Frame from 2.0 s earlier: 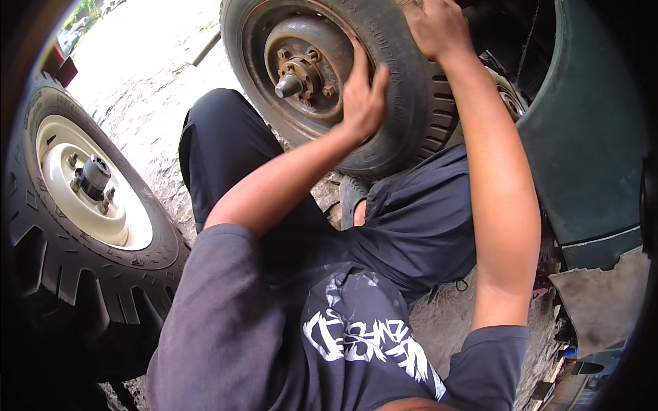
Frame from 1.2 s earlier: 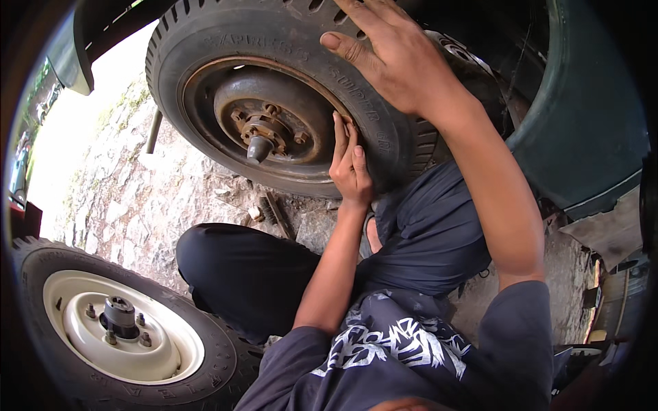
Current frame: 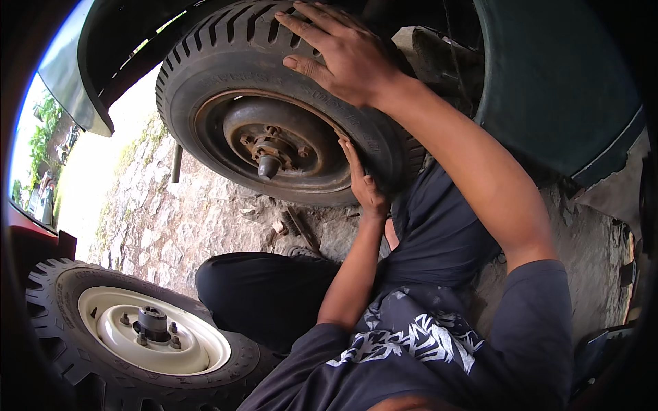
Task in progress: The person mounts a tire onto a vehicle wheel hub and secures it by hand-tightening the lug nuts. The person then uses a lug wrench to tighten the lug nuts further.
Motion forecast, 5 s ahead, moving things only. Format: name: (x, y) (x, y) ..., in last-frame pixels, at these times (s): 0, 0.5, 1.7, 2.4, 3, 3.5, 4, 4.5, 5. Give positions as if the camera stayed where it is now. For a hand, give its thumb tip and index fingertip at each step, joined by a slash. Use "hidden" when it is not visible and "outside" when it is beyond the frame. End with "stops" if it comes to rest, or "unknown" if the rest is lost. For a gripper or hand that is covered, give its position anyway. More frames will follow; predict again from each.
left hand: (368, 173)/(347, 142) (364, 177)/(353, 150) (346, 173)/(345, 162) (333, 160)/(342, 137) (338, 146)/(340, 133) (332, 151)/(339, 129) (301, 151)/(324, 118) (300, 139)/(314, 106) (267, 103)/(280, 73)

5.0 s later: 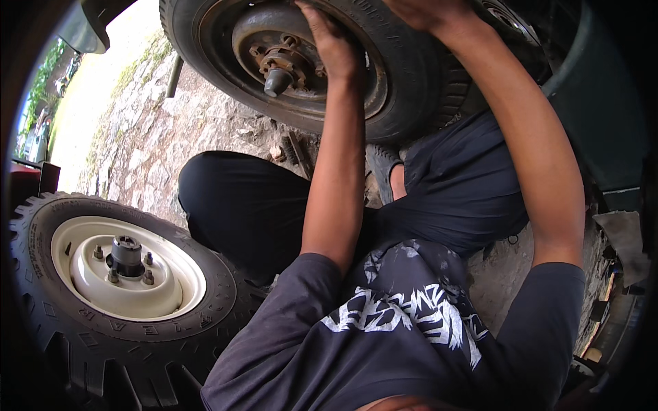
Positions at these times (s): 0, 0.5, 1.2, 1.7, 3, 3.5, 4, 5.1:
left hand: (298, 6)/outside outside outside (372, 43)/(336, 32) (347, 48)/(348, 27) (361, 60)/(358, 39) (359, 51)/(350, 32) (333, 38)/(336, 10)
right hand: outside outside outside outside outside outside (327, 8)/outside outside

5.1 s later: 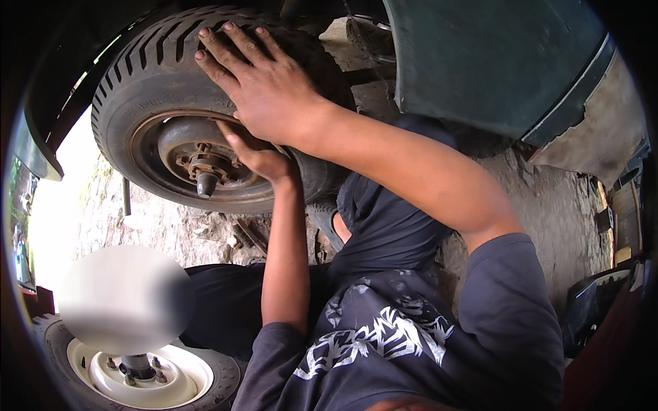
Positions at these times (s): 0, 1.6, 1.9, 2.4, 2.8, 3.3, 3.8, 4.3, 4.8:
left hand: (227, 137)/(225, 107) (242, 126)/(226, 113) (252, 134)/(238, 115) (234, 138)/(235, 113) (261, 156)/(259, 139) (220, 122)/(229, 95) (233, 131)/(220, 106) (255, 132)/(229, 115) (257, 131)/(229, 115)
right hand: (228, 99)/(197, 56) (258, 98)/(213, 41) (251, 81)/(263, 21) (277, 158)/(295, 96) (190, 155)/(176, 101) (210, 94)/(195, 37) (230, 93)/(203, 44) stops

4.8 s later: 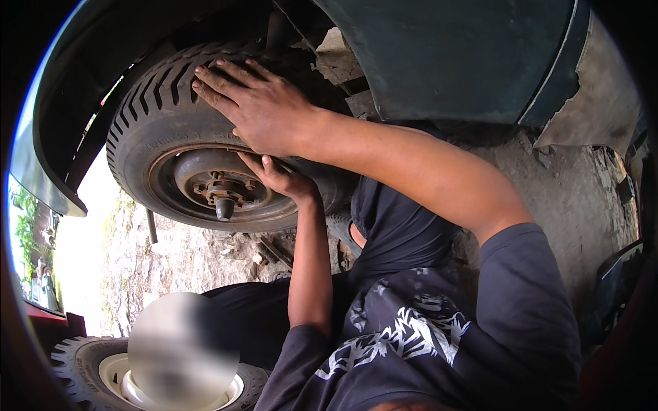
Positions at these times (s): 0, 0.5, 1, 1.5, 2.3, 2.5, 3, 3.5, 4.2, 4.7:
brown sandpaper piece: hidden hidden hidden hidden (246, 144) (228, 138) (244, 143) (253, 143) (263, 148) (282, 155)
left hand: (261, 155)/(236, 142) (278, 169)/(256, 153) (295, 164)/(258, 154) (292, 168)/(261, 154) (299, 152)/(256, 145) (278, 140)/(229, 138) (285, 146)/(238, 148) (294, 152)/(247, 151) (298, 149)/(248, 154) (310, 160)/(263, 158)
right hand: (229, 126)/(197, 85) (237, 122)/(199, 84) (238, 123)/(199, 84) (239, 123)/(199, 83) (240, 121)/(205, 81) (243, 121)/(207, 81) (241, 124)/(203, 72) (243, 126)/(205, 72) (244, 125)/(206, 72) (246, 122)/(207, 80)

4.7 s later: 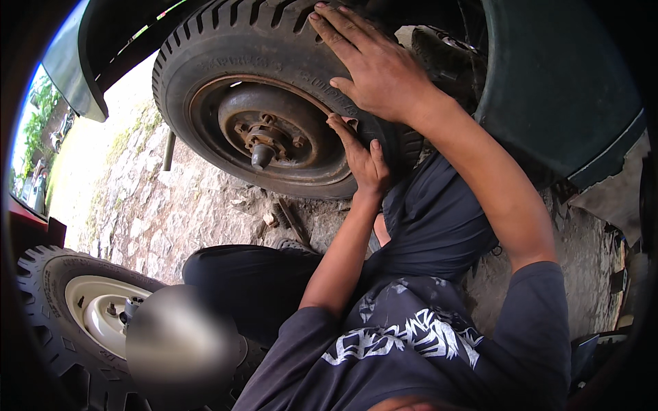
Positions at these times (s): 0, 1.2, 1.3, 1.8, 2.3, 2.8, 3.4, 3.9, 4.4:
brown sandpaper piece: (349, 123) (357, 134) (358, 135) (258, 99) outside (228, 107) (213, 120) (229, 109) (247, 117)
left hand: (375, 137)/(326, 118) (379, 144)/(334, 129) (370, 141)/(332, 128) (253, 113)/(243, 112) outside/(106, 3) (215, 109)/(217, 103) (213, 135)/(216, 132) (216, 115)/(225, 117) (235, 134)/(238, 126)
right hand: (331, 76)/(315, 18) (332, 80)/(319, 12) (333, 82)/(321, 13) (338, 81)/(318, 19) (248, 79)/(225, 21) (228, 108)/(223, 94) (230, 103)/(226, 102) (228, 103)/(221, 82) (248, 105)/(246, 104)

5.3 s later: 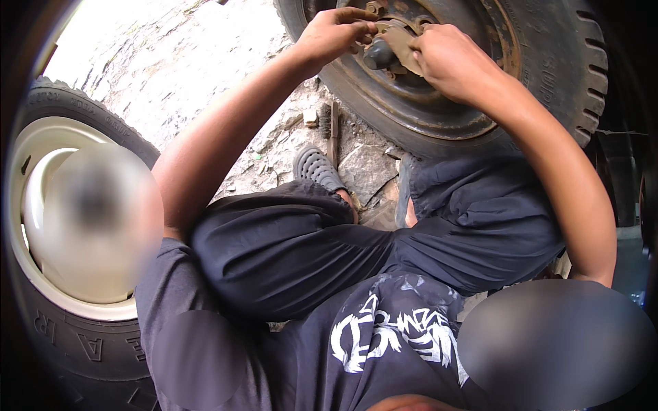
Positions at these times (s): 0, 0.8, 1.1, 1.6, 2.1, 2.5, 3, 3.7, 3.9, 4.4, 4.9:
brown sandpaper piece: (402, 47) (366, 107) (370, 110) (404, 98) (400, 39) (389, 38) (390, 32) (389, 37) (398, 37) (384, 19) (391, 36)
left hand: (372, 27)/(375, 19) (360, 66)/(353, 76) (374, 110)/(368, 106) (387, 98)/(398, 85) (376, 38)/(381, 25) (350, 47)/(359, 27) (337, 27)/(336, 15) (296, 53)/(292, 52) (298, 62)/(296, 64) (243, 103)/(242, 114) (321, 30)/(321, 35)
right hand: (415, 58)/(423, 47) (379, 86)/(381, 112) (384, 83)/(373, 108) (388, 96)/(396, 84) (410, 67)/(402, 41) (385, 70)/(384, 32) (390, 73)/(389, 31) (388, 64)/(382, 19) (396, 63)/(391, 18) (376, 45)/(373, 5) (389, 69)/(383, 19)

